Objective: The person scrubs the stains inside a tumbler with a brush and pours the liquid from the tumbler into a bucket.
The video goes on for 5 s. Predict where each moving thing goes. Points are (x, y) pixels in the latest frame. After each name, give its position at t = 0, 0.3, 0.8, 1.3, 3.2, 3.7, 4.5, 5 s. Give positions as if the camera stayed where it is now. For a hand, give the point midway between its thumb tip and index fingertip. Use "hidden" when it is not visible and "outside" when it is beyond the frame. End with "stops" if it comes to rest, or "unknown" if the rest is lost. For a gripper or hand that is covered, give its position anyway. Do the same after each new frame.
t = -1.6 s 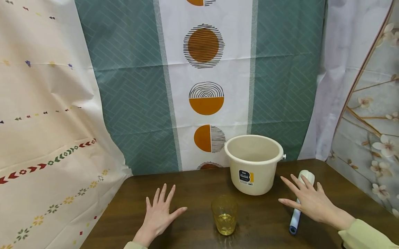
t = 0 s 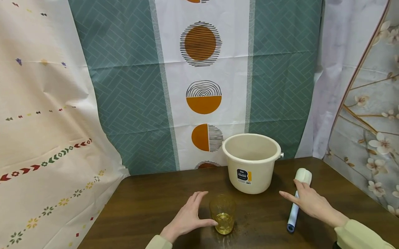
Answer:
bottle brush with white sponge head and blue handle: (297, 197) (297, 197) (297, 197) (297, 197) (300, 191) (302, 182) (304, 168) (298, 163)
left hand: (211, 206) (213, 208) (216, 207) (216, 208) (220, 211) stops
right hand: (287, 187) (291, 189) (292, 198) (291, 203) (299, 200) unknown

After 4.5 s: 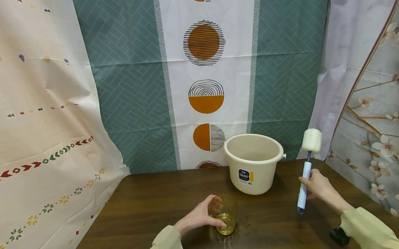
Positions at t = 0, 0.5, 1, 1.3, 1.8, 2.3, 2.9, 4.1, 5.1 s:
bottle brush with white sponge head and blue handle: (307, 169) (301, 164) (291, 163) (284, 163) (280, 166) (272, 169) (269, 174) (269, 180) (262, 182)
right hand: (303, 178) (296, 173) (287, 172) (283, 173) (279, 176) (276, 178) (276, 178) (276, 181) (269, 179)

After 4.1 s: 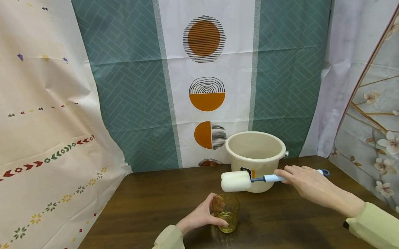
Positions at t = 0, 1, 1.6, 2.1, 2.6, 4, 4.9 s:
bottle brush with white sponge head and blue handle: (271, 178) (263, 181) (260, 182) (258, 183) (255, 184) (243, 187) (240, 189)
right hand: (278, 179) (271, 177) (268, 175) (266, 176) (262, 177) (244, 180) (241, 181)

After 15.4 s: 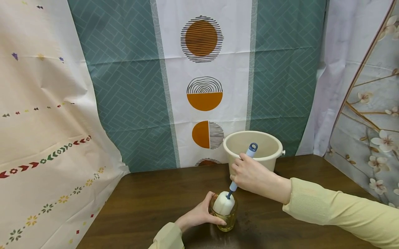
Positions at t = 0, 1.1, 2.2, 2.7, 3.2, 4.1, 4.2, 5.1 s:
bottle brush with white sponge head and blue handle: (235, 183) (239, 183) (239, 185) (238, 182) (239, 181) (242, 181) (243, 182) (242, 186)
right hand: (237, 176) (241, 175) (243, 177) (242, 175) (243, 175) (247, 175) (248, 176) (247, 179)

